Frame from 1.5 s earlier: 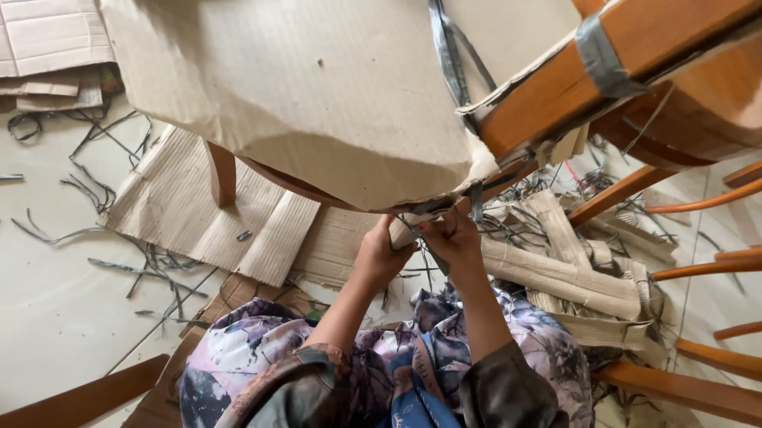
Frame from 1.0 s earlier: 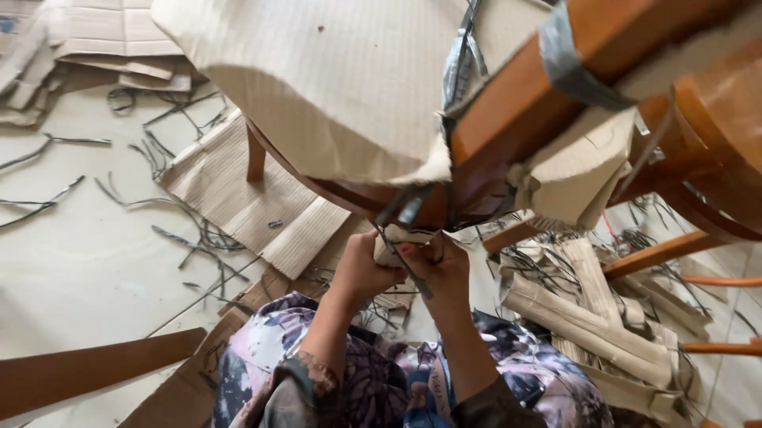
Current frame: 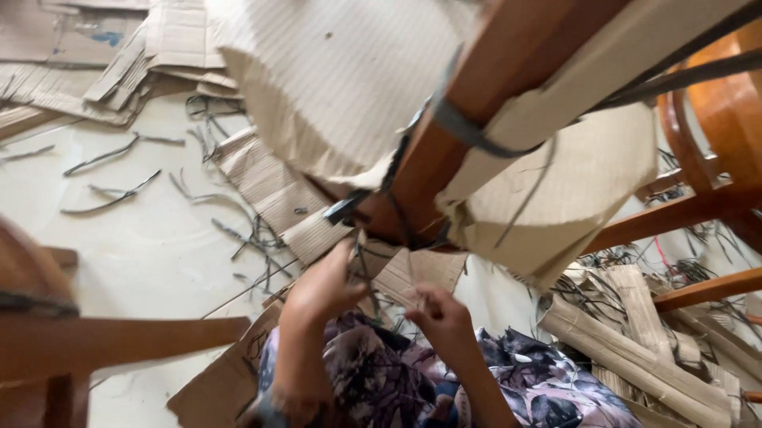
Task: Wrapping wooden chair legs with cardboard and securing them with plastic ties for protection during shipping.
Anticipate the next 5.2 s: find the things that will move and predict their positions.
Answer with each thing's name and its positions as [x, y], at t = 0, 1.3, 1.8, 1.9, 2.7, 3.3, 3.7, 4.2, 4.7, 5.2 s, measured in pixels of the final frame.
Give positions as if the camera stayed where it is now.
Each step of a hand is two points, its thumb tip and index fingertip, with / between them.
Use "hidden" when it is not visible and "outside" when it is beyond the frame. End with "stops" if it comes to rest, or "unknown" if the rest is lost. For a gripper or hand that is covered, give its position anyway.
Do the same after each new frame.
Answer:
wooden chair wrapped in cardboard: [417, 107] [441, 100] [422, 107] [402, 112] [381, 115] [429, 109] [426, 119] [464, 135] [435, 143] [435, 143]
black plastic tie: [399, 297] [452, 295] [436, 316] [478, 283] [443, 290] [435, 286] [426, 302] [429, 317] [515, 332] [592, 380]
left hand: [361, 294]/[355, 243] [306, 238]/[364, 182] [310, 265]/[307, 202] [399, 272]/[359, 237] [367, 236]/[351, 204] [357, 155]/[372, 147] [338, 141]/[368, 125] [361, 132]/[391, 128] [343, 260]/[365, 257] [535, 397]/[536, 414]
right hand: [403, 311]/[407, 298] [492, 214]/[489, 256] [444, 270]/[433, 277] [471, 277]/[475, 273] [451, 248]/[471, 240] [421, 271]/[449, 263] [419, 282]/[444, 269] [431, 293]/[450, 279] [514, 341]/[509, 324] [597, 380]/[595, 375]

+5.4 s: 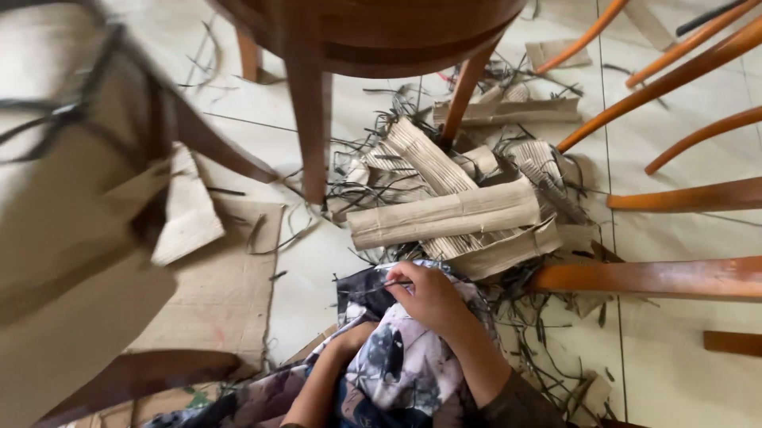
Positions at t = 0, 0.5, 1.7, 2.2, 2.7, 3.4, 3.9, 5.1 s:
long corrugated cardboard strip: [443, 214] [447, 217] outside [195, 369] [210, 382] [211, 370] [188, 398] [159, 394]
black plastic tie: [383, 284] [379, 253] hidden [213, 397] [226, 342] [270, 262] [276, 308] [258, 361]
left hand: [391, 333]/[399, 339] [343, 339]/[348, 338] [177, 380]/[150, 346] [189, 359]/[178, 320] [203, 345]/[181, 320] [219, 363]/[207, 335] [211, 371]/[197, 343] [256, 410]/[251, 361]
right hand: [389, 288]/[388, 283] [397, 246]/[387, 210] outside [194, 349]/[179, 366] [213, 324]/[218, 298] [231, 255]/[185, 244] [224, 265]/[168, 276] [270, 366]/[265, 350]

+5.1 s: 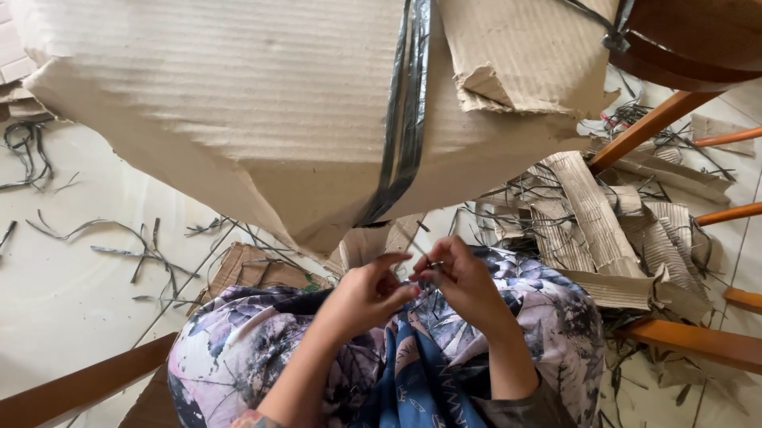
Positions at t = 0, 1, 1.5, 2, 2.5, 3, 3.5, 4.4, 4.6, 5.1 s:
long corrugated cardboard strip: [363, 247] [363, 247] [358, 267] [333, 273] [333, 273] [333, 273] [333, 273] [320, 248] stops
black plastic tie: [420, 264] [396, 272] [421, 220] hidden hidden hidden hidden [386, 265] [397, 251] [384, 237]
left hand: [418, 296]/[412, 262] [364, 286]/[352, 276] [375, 244]/[340, 213] [372, 231]/[358, 207] [349, 208]/[352, 206] [341, 243]/[337, 235] [373, 253]/[372, 257] [389, 247]/[391, 235] [389, 249]/[395, 236] [376, 238]/[385, 228]
right hand: [422, 274]/[426, 259] [469, 282]/[458, 283] [432, 235]/[427, 227] [413, 219]/[397, 210] [415, 219]/[410, 186] [365, 228]/[406, 217] [390, 229]/[397, 228] [377, 298]/[363, 287] [374, 304]/[384, 274] [390, 240]/[382, 240]

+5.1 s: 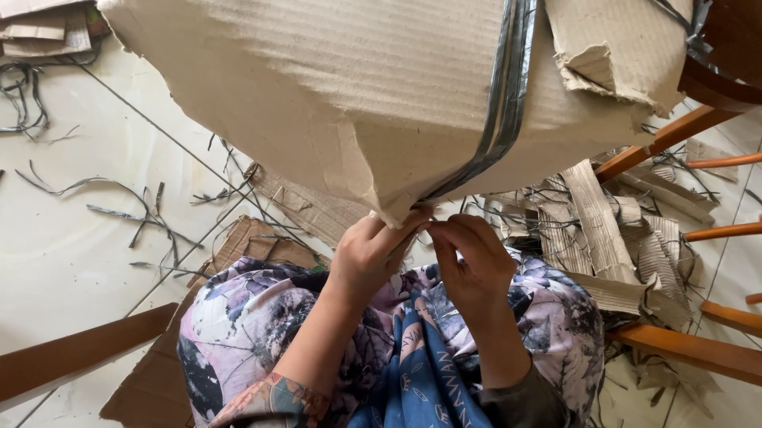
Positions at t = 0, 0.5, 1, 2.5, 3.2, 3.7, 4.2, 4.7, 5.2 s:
long corrugated cardboard strip: [376, 220] [385, 232] [391, 241] stops
black plastic tie: [429, 221] [410, 238] [419, 230] [411, 245] [425, 241] [407, 238] [402, 230] [397, 221] [394, 224]
left hand: [419, 222]/[431, 212] [398, 223]/[391, 234] [424, 249]/[432, 232] [353, 171]/[352, 160] [379, 209]/[386, 202] [392, 206]/[389, 213] [392, 225]/[396, 222] [392, 216]/[390, 215] [391, 218]/[366, 211]
right hand: [434, 225]/[429, 224] [431, 220]/[421, 218] [437, 225]/[429, 226] [417, 257]/[413, 266] [405, 218]/[420, 238] [415, 237]/[423, 231] [368, 283]/[368, 252] [399, 222]/[401, 224] [400, 217]/[401, 221]

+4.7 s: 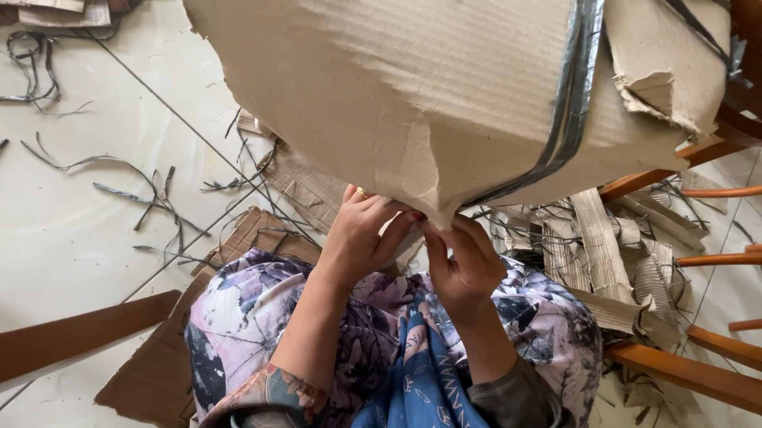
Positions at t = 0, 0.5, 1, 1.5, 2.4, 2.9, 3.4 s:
black plastic tie: [421, 220] [419, 223] [422, 220] [474, 215] hidden hidden hidden
left hand: [416, 215]/[413, 214] [415, 216]/[394, 208] [425, 223]/[390, 179] [399, 201]/[365, 183] [397, 293]/[387, 279] [384, 291]/[388, 277] [408, 282]/[417, 272]
right hand: [426, 221]/[428, 223] [426, 216]/[426, 220] [428, 221]/[426, 214] [453, 229]/[454, 226] [420, 267]/[421, 252] [414, 229]/[422, 218] [438, 234]/[434, 231]

